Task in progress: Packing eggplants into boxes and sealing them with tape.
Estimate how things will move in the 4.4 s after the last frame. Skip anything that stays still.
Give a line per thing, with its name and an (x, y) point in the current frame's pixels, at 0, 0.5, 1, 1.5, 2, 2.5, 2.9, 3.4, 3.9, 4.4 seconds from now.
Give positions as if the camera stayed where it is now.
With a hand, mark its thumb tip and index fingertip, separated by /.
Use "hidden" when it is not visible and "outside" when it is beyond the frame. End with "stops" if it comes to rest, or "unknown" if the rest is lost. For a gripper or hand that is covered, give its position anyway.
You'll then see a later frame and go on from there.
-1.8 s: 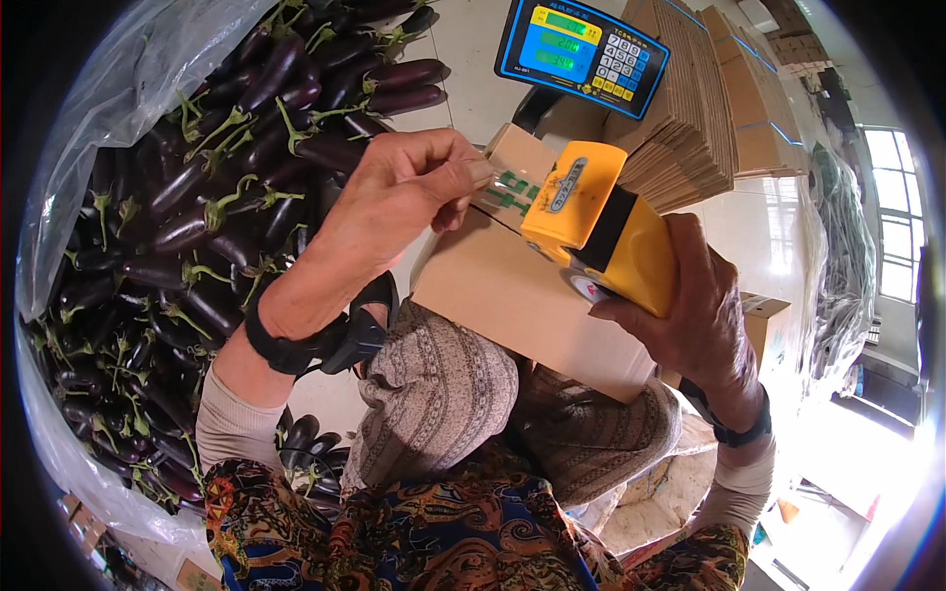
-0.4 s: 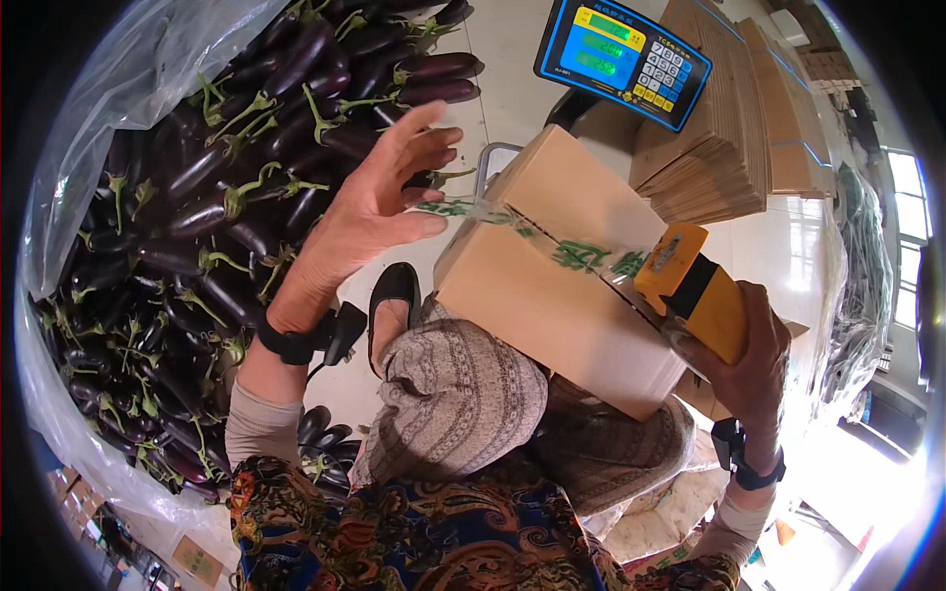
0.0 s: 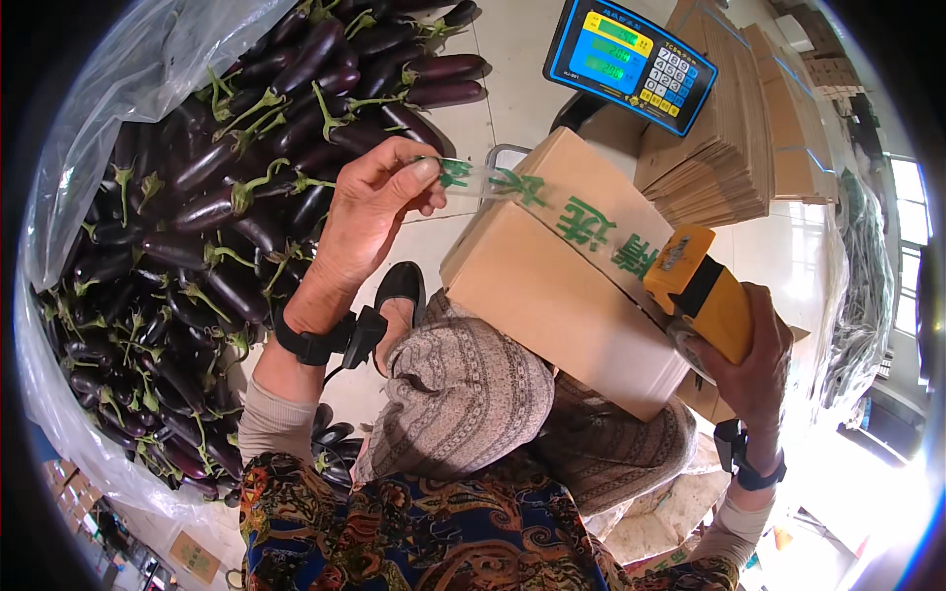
yellow tape dispenser: (698, 293) (701, 306) (655, 273) (629, 264) (620, 266) (618, 268) (627, 272) (641, 309) (663, 323) (647, 296)
cardboard eggplant box: (562, 273) (562, 273) (562, 273) (562, 273) (562, 273) (542, 273) (548, 267) (681, 306) (655, 326) (652, 322)
left hand: (428, 167)/(439, 163) (427, 135)/(435, 146) (393, 137)/(399, 150) (465, 183)/(469, 196) (467, 190)/(468, 208) (471, 200)/(466, 198) (490, 184)/(501, 156) (693, 263)/(732, 285) (669, 291)/(687, 330) (663, 278)/(689, 318)
right hand: (695, 341)/(736, 291) (693, 353)/(737, 296) (655, 334)/(704, 265) (637, 326)/(687, 257) (631, 321)/(678, 258) (631, 318)/(675, 259) (638, 317)/(680, 263) (606, 320)/(631, 294) (632, 361)/(674, 305) (618, 326)/(648, 276)

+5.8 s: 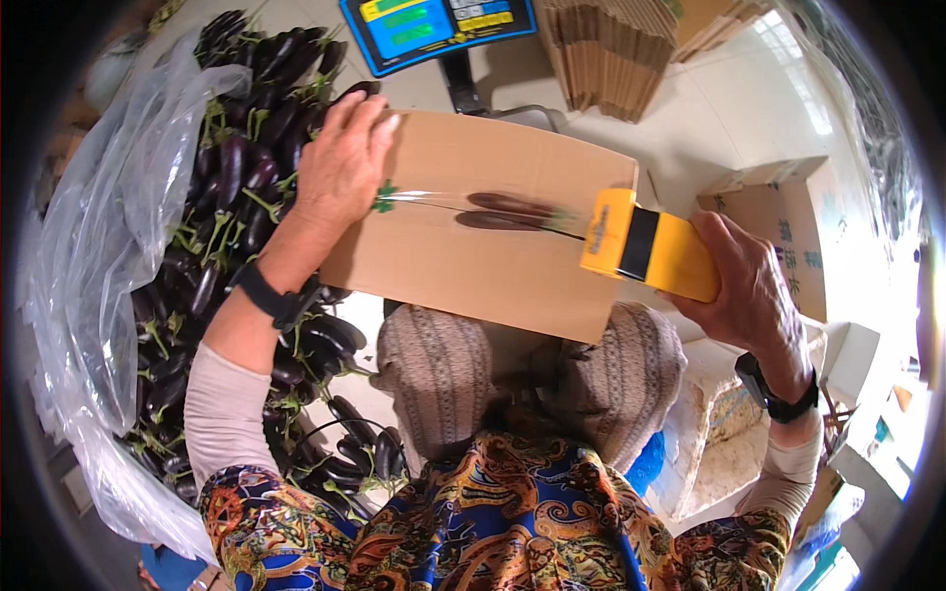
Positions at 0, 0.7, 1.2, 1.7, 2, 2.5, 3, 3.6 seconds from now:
yellow tape dispenser: (647, 247) (651, 267) (613, 255) (648, 276) (658, 268) stops
cardboard eggplant box: (480, 222) (495, 224) (490, 221) (506, 218) (511, 212) (444, 234) (507, 267) (535, 230)
left hand: (388, 125)/(379, 101) (385, 117)/(378, 96) (373, 116)/(368, 95) (376, 112)/(370, 93) (348, 115)/(328, 101) (288, 148)/(313, 166) (269, 142)/(334, 127) (395, 132)/(428, 137)
right hand: (676, 281)/(693, 225) (645, 294)/(667, 261) (632, 268)/(638, 242) (641, 271)/(656, 260) (618, 171)/(599, 149) (569, 165)/(552, 177) (737, 143)/(701, 137) (514, 398)/(481, 361)

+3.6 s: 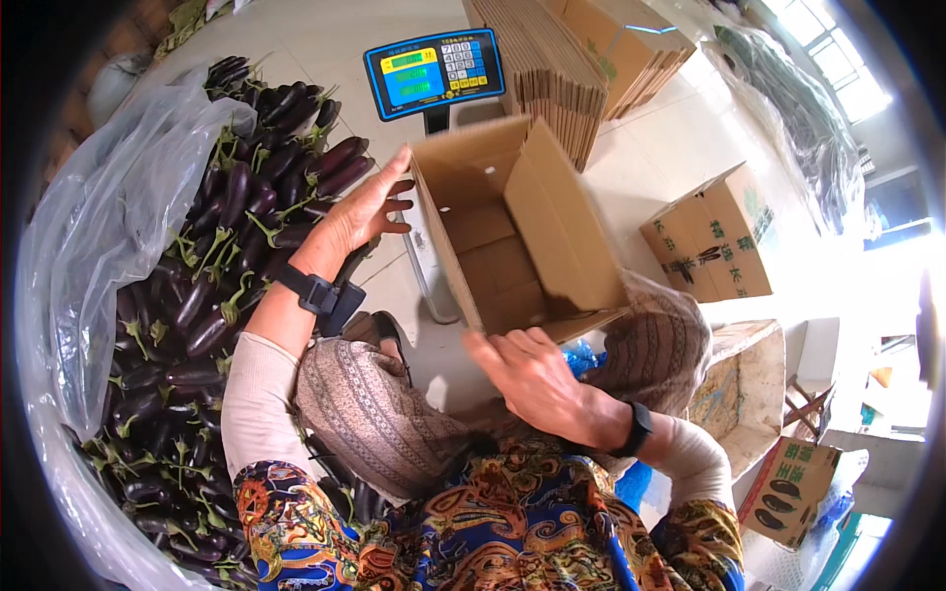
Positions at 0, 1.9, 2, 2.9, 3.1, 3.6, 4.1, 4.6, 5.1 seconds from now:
cardboard eggplant box: (510, 229) (601, 275) (601, 277) (599, 259) stops
blue plastic liner bag: hidden hidden hidden (610, 428) (632, 416) (726, 344) (597, 256) (505, 222) (482, 243)
left hand: (403, 156)/(420, 172) (350, 252)/(359, 264) (348, 250)/(357, 262) (331, 229)/(329, 238) (361, 184)/(358, 188) (698, 351)/(712, 292) (583, 93)/(587, 89) (451, 86)/(465, 96) (506, 164)/(499, 155)
right hand: (503, 378)/(474, 334) (659, 355)/(657, 352) (648, 376)/(650, 375) (614, 431)/(612, 433) (649, 412)/(647, 413) (756, 335)/(738, 306) (642, 393)/(660, 368) (625, 218)/(596, 190) (548, 237)/(540, 234)

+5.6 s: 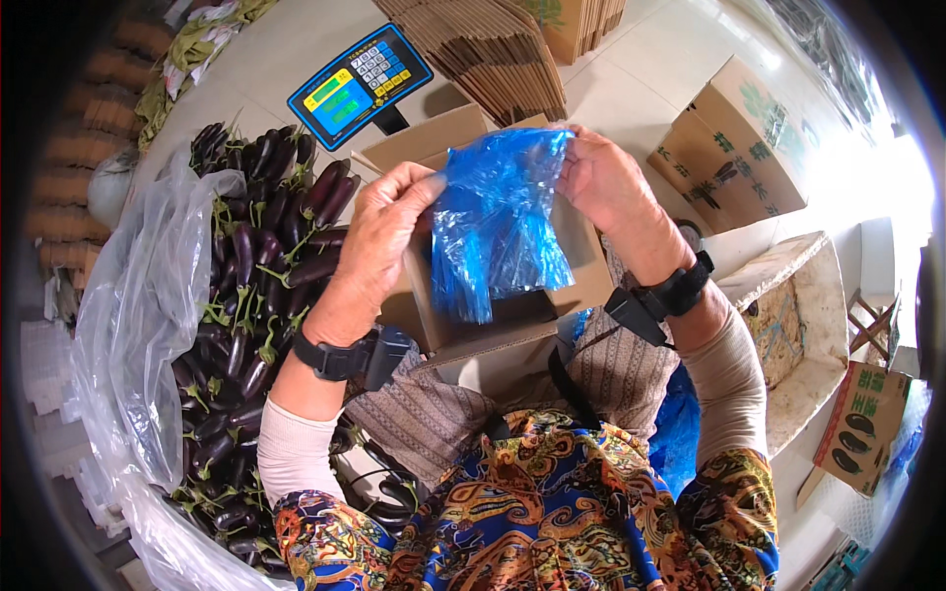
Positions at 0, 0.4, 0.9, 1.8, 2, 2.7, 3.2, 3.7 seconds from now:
blue plastic liner bag: (500, 214) (464, 241) (445, 232) (464, 246) (469, 237) (520, 250) (592, 254) (524, 245)
left hand: (436, 179)/(439, 184) (388, 155)/(391, 163) (388, 157)/(399, 160) (452, 178)/(464, 174) (457, 181)/(466, 163) (301, 178)/(308, 178) (599, 380)/(549, 171) (417, 253)/(425, 226)
right hand: (564, 135)/(549, 131) (537, 162)/(539, 163) (533, 190)/(524, 178) (497, 190)/(475, 180) (493, 191)/(482, 183) (640, 162)/(635, 157) (608, 99)/(594, 104) (641, 86)/(628, 96)

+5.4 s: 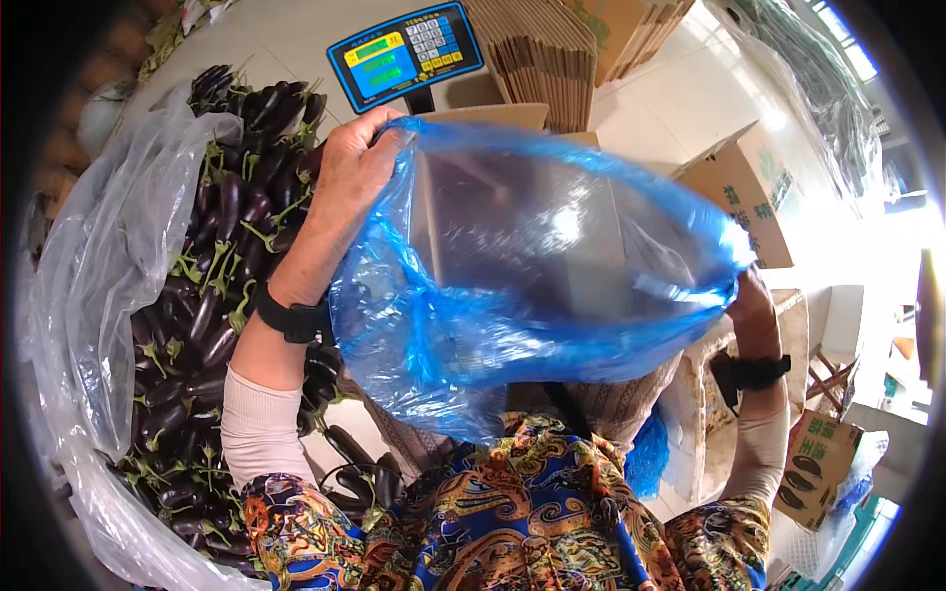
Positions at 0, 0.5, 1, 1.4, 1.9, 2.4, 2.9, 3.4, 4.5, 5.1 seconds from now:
blue plastic liner bag: (525, 273) (506, 317) (518, 321) (497, 276) (479, 241) (504, 243) (511, 228) (524, 232) (498, 289) (515, 239)
left hand: (406, 129)/(414, 136) (453, 151)/(460, 154) (454, 202)/(451, 181) (344, 132)/(353, 123) (363, 132)/(373, 132) (327, 252)/(332, 247) (425, 210)/(433, 128) (393, 130)/(389, 135) (426, 367)/(427, 347) (478, 72)/(474, 84)
right hand: (721, 271)/(708, 237) (753, 258)/(739, 235) (640, 241)/(625, 224) (656, 152)/(642, 149) (610, 153)/(606, 157) (668, 240)/(666, 240) (553, 216)/(545, 186) (633, 153)/(617, 147) (523, 348)/(528, 348) (498, 349)/(476, 318)

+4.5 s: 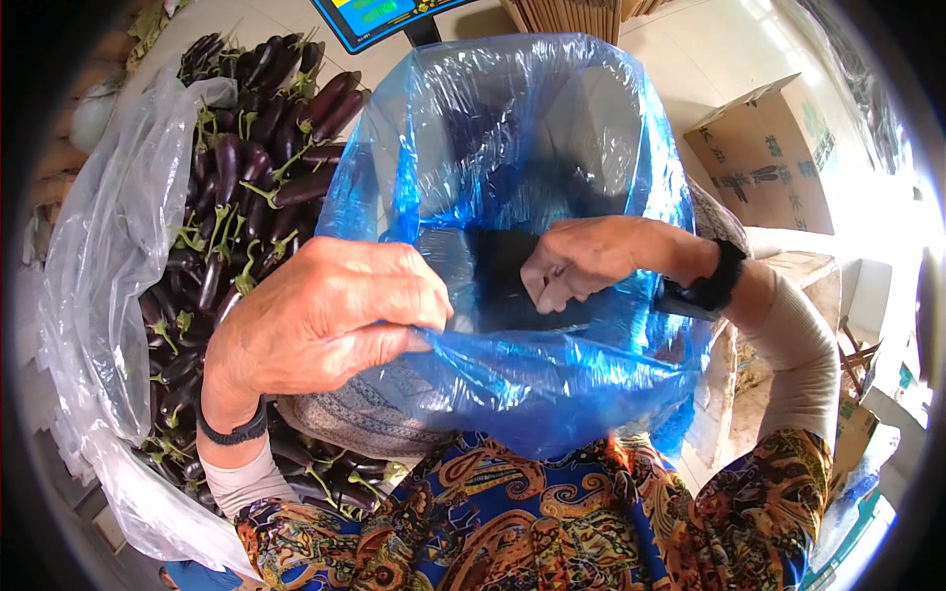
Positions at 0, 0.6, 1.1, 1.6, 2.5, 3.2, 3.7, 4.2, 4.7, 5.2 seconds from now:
cardboard eggplant box: (525, 222) (525, 222) (525, 222) (525, 222) (525, 222) (525, 222) (525, 222) (525, 198) (515, 198) (503, 196)
blue plastic liner bag: (517, 244) (538, 188) (517, 190) (505, 208) (489, 204) (514, 211) (509, 190) (519, 189) (503, 192) (504, 189)
left hand: (427, 350)/(429, 324) outside outside (436, 10)/(446, 11) (357, 254)/(371, 241) (350, 290)/(359, 277) (373, 276)/(386, 268) (408, 232)/(419, 227) (398, 272)/(407, 269) (420, 269)/(408, 274)
right hand: (548, 309)/(553, 307) (518, 317)/(492, 275) (512, 280)/(521, 268) (475, 284)/(476, 276) (554, 160)/(546, 145) (656, 338)/(655, 340) (640, 313)/(639, 310) (659, 227)/(679, 226) (687, 212)/(686, 208) (641, 214)/(641, 204)

